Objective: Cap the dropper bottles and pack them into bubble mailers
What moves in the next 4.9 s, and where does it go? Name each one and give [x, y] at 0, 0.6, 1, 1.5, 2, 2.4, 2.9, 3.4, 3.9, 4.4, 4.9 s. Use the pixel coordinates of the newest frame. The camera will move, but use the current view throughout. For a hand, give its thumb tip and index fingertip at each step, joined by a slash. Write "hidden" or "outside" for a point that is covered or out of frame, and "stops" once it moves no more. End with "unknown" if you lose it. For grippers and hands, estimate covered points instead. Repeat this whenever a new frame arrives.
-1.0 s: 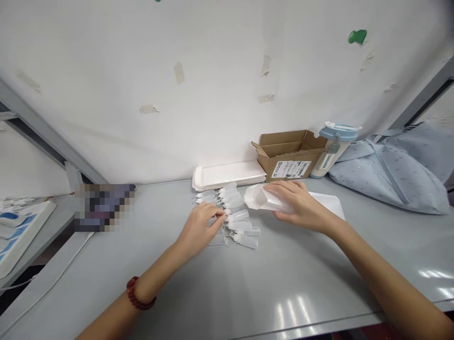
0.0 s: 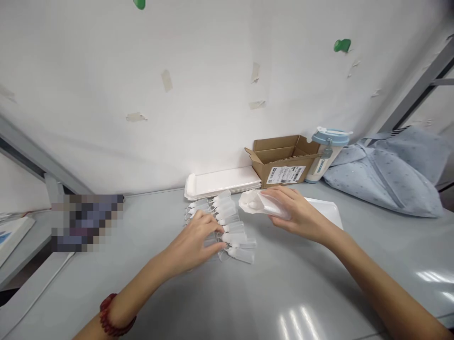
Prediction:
white bubble mailer: [292, 210] [288, 214] [291, 217] [288, 214] [289, 212] [292, 213] [292, 214] [293, 214] [292, 218] [294, 224] [278, 236]
small clear dropper bottle: [212, 240] [229, 212] [247, 213] hidden hidden hidden hidden hidden hidden hidden hidden
small clear dropper bottle: hidden hidden hidden [206, 247] [209, 241] [212, 237] [216, 232] [222, 207] [240, 217] hidden hidden
left hand: [224, 242]/[226, 237] [223, 217]/[223, 218] [245, 214]/[252, 211] [209, 214]/[214, 212] [214, 224]/[217, 222] [214, 225]/[217, 229] [214, 226]/[216, 232] [212, 214]/[214, 221] [231, 220]/[234, 228] [240, 229]/[253, 231] [243, 237]/[242, 238]
right hand: [275, 215]/[260, 197] [272, 221]/[255, 202] [269, 225]/[249, 207] [269, 218]/[252, 200] [269, 216]/[255, 199] [270, 215]/[257, 199] [269, 216]/[256, 200] [270, 216]/[256, 200] [269, 222]/[252, 204] [268, 230]/[248, 211] [265, 249]/[239, 231]

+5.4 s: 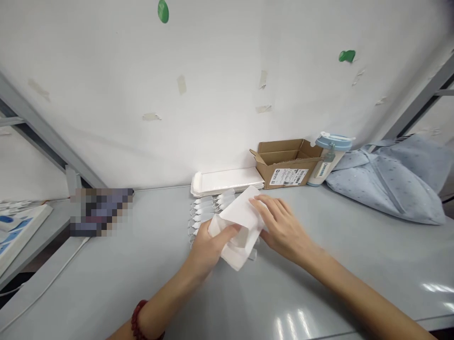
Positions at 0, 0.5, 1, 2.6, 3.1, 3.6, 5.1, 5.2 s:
white bubble mailer: [243, 225] [281, 208] [269, 211] [291, 203] [284, 201] [282, 200] [260, 211] [260, 211]
left hand: [241, 225]/[240, 225] [240, 232]/[250, 224] [248, 242]/[252, 237] [267, 203]/[269, 198] unknown
right hand: [261, 221]/[249, 202] [271, 207]/[265, 191] [274, 209]/[266, 192] [272, 215]/[265, 195] [272, 205]/[260, 195] [261, 223]/[260, 191] [219, 212]/[204, 235] [237, 204]/[224, 222]

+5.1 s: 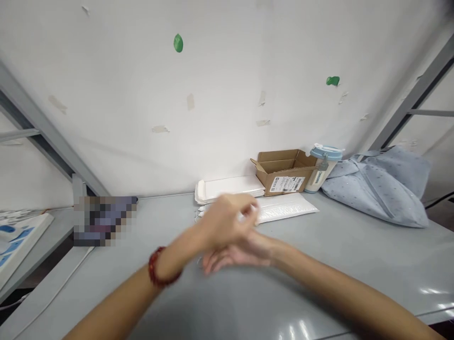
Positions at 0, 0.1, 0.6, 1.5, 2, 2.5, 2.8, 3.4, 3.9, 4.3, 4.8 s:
white bubble mailer: [229, 187] [229, 187] [233, 185] [264, 208] [278, 221] [286, 206] stops
small clear dropper bottle: hidden hidden [230, 201] [230, 201] [230, 201] [230, 201] [229, 201] [227, 199] [241, 194] [244, 195] hidden
left hand: [251, 212]/[254, 214] [224, 190]/[226, 193] [214, 190]/[215, 195] [221, 207]/[219, 199] [252, 218]/[252, 218] [224, 192]/[223, 196] [217, 206]/[219, 207] [219, 194]/[219, 199] [234, 195]/[236, 199] [235, 197]/[241, 197] [218, 210]/[220, 214]
right hand: [228, 218]/[214, 239] [244, 210]/[232, 226] [279, 189]/[275, 199] [277, 214]/[270, 221] [260, 238]/[254, 201] [271, 209]/[268, 192] [272, 206]/[269, 193] [269, 209]/[266, 196] stops

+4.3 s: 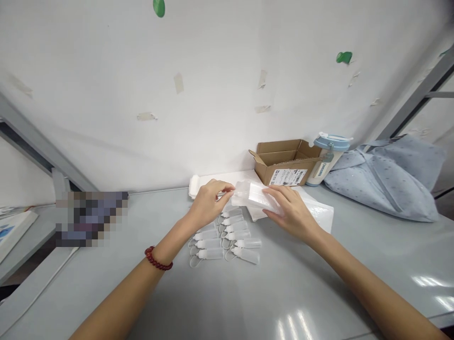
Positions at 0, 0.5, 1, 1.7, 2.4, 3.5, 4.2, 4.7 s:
small clear dropper bottle: [227, 202] [227, 202] [226, 200] [239, 193] hidden hidden hidden hidden
small clear dropper bottle: [229, 208] [229, 208] [229, 208] [229, 208] [229, 208] [235, 187] hidden hidden
left hand: [231, 192]/[237, 192] [212, 206]/[215, 210] [214, 198]/[215, 206] [227, 192]/[230, 196] [226, 200]/[229, 203] [224, 188]/[227, 195] [242, 203]/[246, 210] [214, 198]/[217, 192]

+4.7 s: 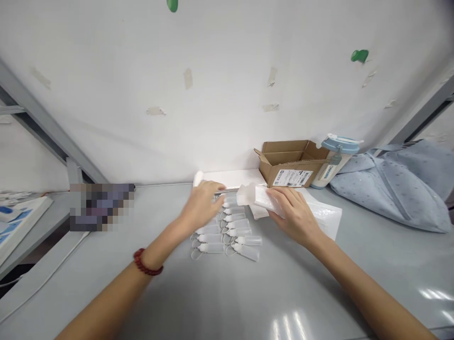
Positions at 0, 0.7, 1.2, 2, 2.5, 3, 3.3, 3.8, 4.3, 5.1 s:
white bubble mailer: [290, 208] [290, 208] [274, 203] [269, 203] [243, 221] [260, 203] [269, 204] [289, 197] [302, 198] [300, 199]
left hand: [218, 195]/[221, 189] [130, 199]/[108, 194] [124, 200]/[101, 196] [139, 193]/[112, 185] [238, 208]/[236, 219] [244, 195]/[243, 214] [245, 201]/[251, 207] [252, 206]/[257, 211] [261, 197]/[258, 195] [241, 186]/[240, 179]
right hand: [274, 206]/[266, 193] [276, 203]/[269, 190] [272, 205]/[267, 192] [271, 206]/[266, 192] [261, 225]/[253, 204] [274, 213]/[256, 198] [278, 210]/[261, 203] [277, 202]/[271, 197] [278, 209]/[266, 198] [280, 208]/[263, 196]

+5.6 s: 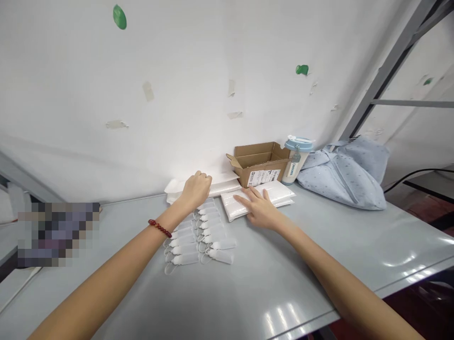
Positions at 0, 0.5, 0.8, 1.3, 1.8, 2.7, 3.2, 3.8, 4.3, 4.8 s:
white bubble mailer: [206, 184] [194, 190] [189, 209] [200, 207] [231, 220] [278, 210] [267, 215] [264, 219] [262, 215] [268, 213]
small clear dropper bottle: [221, 256] [221, 256] [221, 256] [221, 256] [221, 256] [221, 256] [221, 256] [221, 256] [221, 256] [223, 268]
small clear dropper bottle: [224, 245] [224, 245] [224, 245] [224, 245] [224, 245] [224, 245] [223, 243] [199, 224] [215, 213] hidden
left hand: [206, 184]/[208, 187] [188, 195]/[193, 201] [182, 222]/[190, 225] [158, 216]/[154, 205] [190, 227]/[195, 220] [210, 261]/[218, 256] [207, 250]/[210, 252] [188, 224]/[190, 229] [211, 218]/[218, 218] [218, 273]/[226, 270]
right hand: [252, 213]/[235, 196] [251, 214]/[235, 196] [233, 221]/[226, 195] [238, 215]/[220, 207] [227, 236]/[215, 206] [253, 210]/[246, 193] [248, 218]/[239, 204] [245, 225]/[233, 209] [244, 220]/[233, 206] [247, 215]/[239, 200]

